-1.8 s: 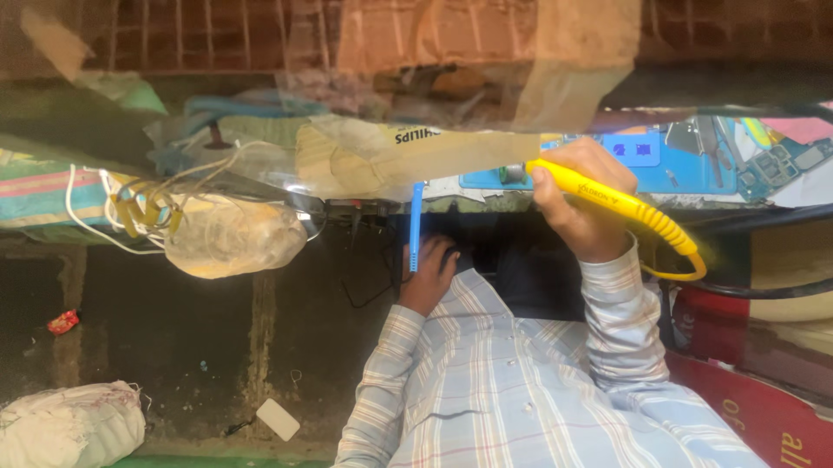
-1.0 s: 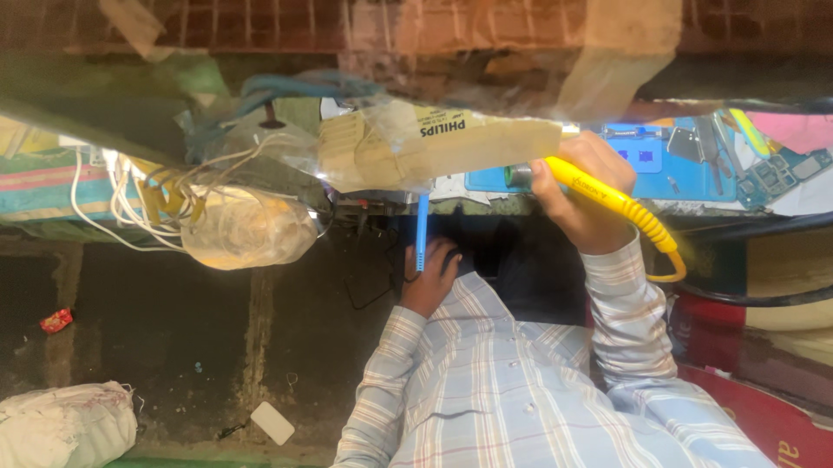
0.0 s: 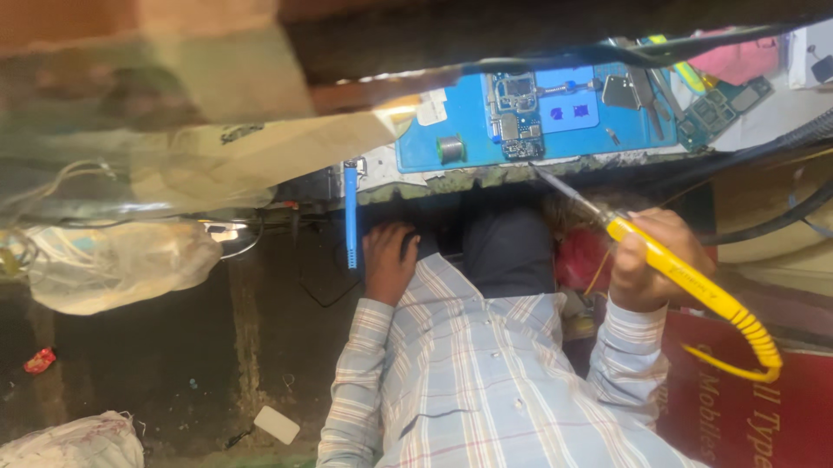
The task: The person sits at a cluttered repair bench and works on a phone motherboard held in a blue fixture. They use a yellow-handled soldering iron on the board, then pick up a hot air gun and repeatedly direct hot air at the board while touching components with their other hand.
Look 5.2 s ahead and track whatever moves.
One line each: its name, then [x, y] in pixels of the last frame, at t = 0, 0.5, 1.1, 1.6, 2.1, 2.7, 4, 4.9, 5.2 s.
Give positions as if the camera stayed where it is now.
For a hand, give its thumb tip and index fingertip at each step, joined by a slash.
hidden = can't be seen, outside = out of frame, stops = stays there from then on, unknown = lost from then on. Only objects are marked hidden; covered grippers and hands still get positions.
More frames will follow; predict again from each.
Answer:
yellow-handled soldering iron: [631, 238] [604, 235] [596, 231] [595, 237] [591, 238] [599, 231] [587, 242] [586, 253] [591, 245]
right hand: [631, 243]/[639, 219] [592, 235]/[607, 217] [581, 231]/[599, 215] [581, 233]/[595, 217] [579, 235]/[593, 219] [591, 228]/[607, 212] [578, 249]/[595, 225] [574, 256]/[591, 233] [581, 246]/[597, 226]

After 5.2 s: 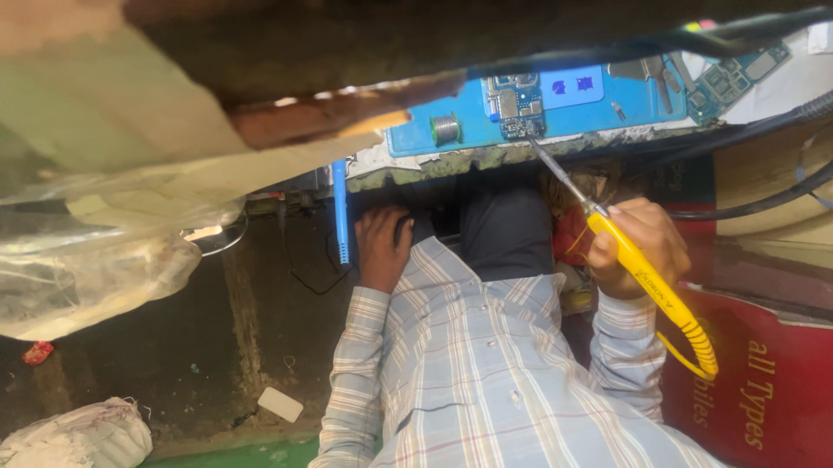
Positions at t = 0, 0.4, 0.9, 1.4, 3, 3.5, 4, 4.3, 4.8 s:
yellow-handled soldering iron: [609, 234] [607, 232] [648, 241] [610, 248] [610, 224] [637, 229] [686, 234] [680, 232] [710, 242]
left hand: [410, 222]/[406, 214] [410, 224]/[407, 214] [523, 256]/[530, 230] [616, 258]/[623, 235] [612, 230]/[621, 215] [644, 238]/[644, 224] [723, 255]/[706, 238] [711, 251]/[692, 235] [751, 263]/[725, 239]
right hand: [600, 236]/[615, 213] [596, 233]/[613, 213] [662, 249]/[647, 235] [616, 265]/[590, 238] unknown

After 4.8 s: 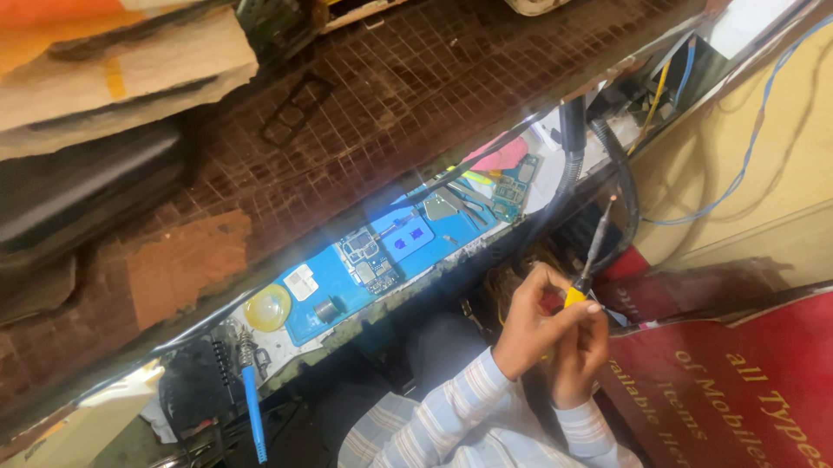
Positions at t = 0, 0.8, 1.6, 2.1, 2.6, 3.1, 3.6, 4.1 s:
yellow-handled soldering iron: [574, 299] [652, 252] [541, 333] [507, 323] [519, 333] [532, 334] [551, 314] [664, 189]
left hand: [591, 307]/[568, 296] [445, 350]/[438, 340] [502, 355]/[500, 333] [511, 339]/[520, 331] [521, 347]/[530, 340] [533, 351]/[540, 342] [556, 334]/[558, 316] [536, 321]/[543, 295]
right hand: [572, 320]/[572, 307] [643, 270]/[651, 258] [561, 334]/[543, 324] [645, 215]/[663, 197] [601, 150]/[627, 116] [599, 152]/[629, 121] [554, 343]/[560, 322] [664, 237]/[678, 216]

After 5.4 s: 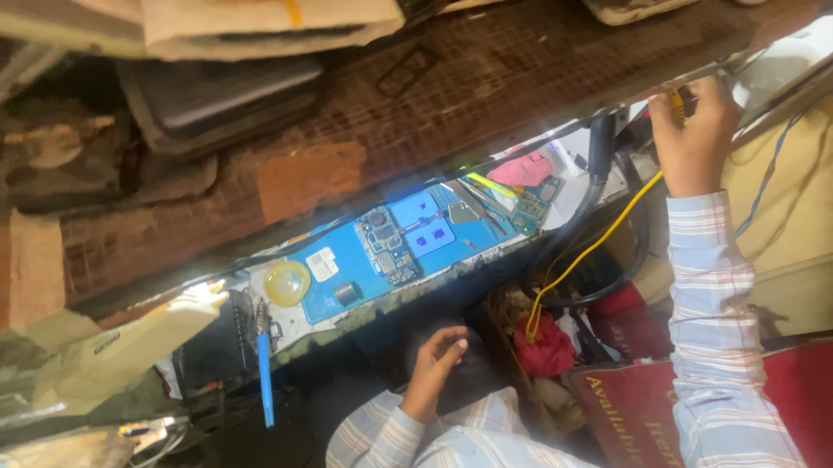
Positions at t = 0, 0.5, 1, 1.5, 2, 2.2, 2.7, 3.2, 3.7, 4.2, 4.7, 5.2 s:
yellow-handled soldering iron: [677, 101] [677, 103] [673, 96] [663, 99] [663, 99] [663, 99] [663, 99] [664, 97] [683, 81] [679, 85] [688, 80] [680, 84]
black hot air gun: [603, 138] [603, 138] [603, 138] [603, 138] [601, 133] [535, 174] [485, 271] [468, 287] stops
left hand: [462, 343]/[465, 331] [454, 345]/[457, 332] [449, 347]/[453, 335] [440, 355]/[441, 342] [441, 365]/[444, 353] [458, 361]/[463, 350] [508, 327]/[514, 307] [487, 327]/[494, 309] stops
right hand: [665, 106]/[676, 91] [668, 112]/[679, 102] [677, 113]/[697, 97] [577, 156]/[612, 140] [581, 144]/[613, 125] [527, 216]/[552, 198] [501, 336]/[515, 308] [662, 135]/[695, 112] [684, 101]/[689, 93] [675, 106]/[693, 88] [692, 103]/[698, 91] [684, 94]/[689, 88]

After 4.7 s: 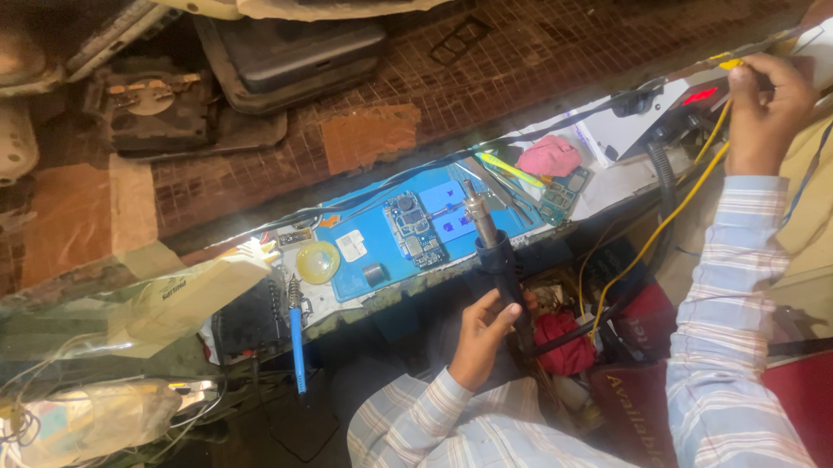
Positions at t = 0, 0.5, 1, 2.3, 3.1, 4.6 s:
yellow-handled soldering iron: [729, 64] [720, 68] [722, 65] [713, 69] [709, 74] [703, 81]
black hot air gun: [500, 266] [500, 267] [500, 267] [503, 269] [521, 289] [500, 282]
left hand: [518, 308]/[526, 294] [520, 309]/[526, 294] [518, 308]/[526, 295] [520, 310]/[527, 294] [528, 326]/[528, 306] [518, 321]/[523, 306]
right hand: [733, 87]/[739, 74] [724, 79]/[729, 73] [731, 81]/[737, 64] [717, 96]/[730, 81] [709, 103]/[724, 86] [693, 105]/[713, 85]

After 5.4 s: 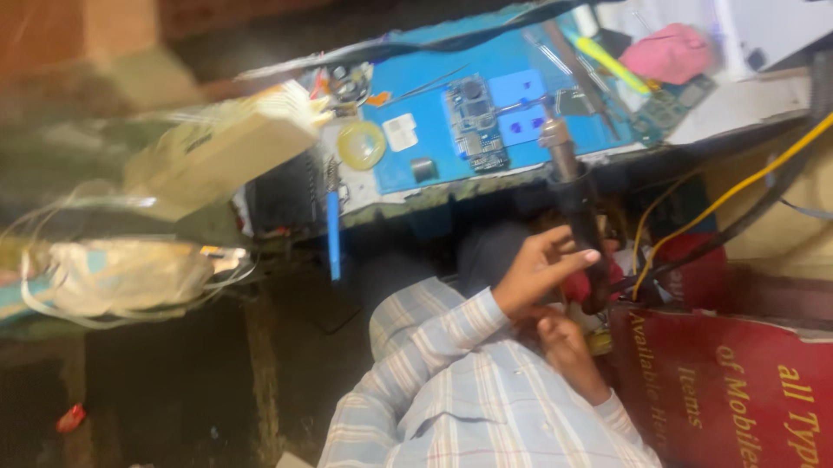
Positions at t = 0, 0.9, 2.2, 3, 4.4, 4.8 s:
black hot air gun: [578, 208] [462, 199] [432, 171] [420, 170] [526, 195] [442, 185]
left hand: [589, 259]/[597, 236] [480, 230]/[524, 202] [437, 186]/[472, 178] [425, 184]/[462, 177] [546, 248]/[563, 218] [434, 298]/[418, 269]
right hand: [555, 316]/[532, 312] [520, 264]/[529, 213] [445, 201]/[465, 177] [436, 197]/[456, 173] [558, 247]/[584, 207] [450, 213]/[479, 183]

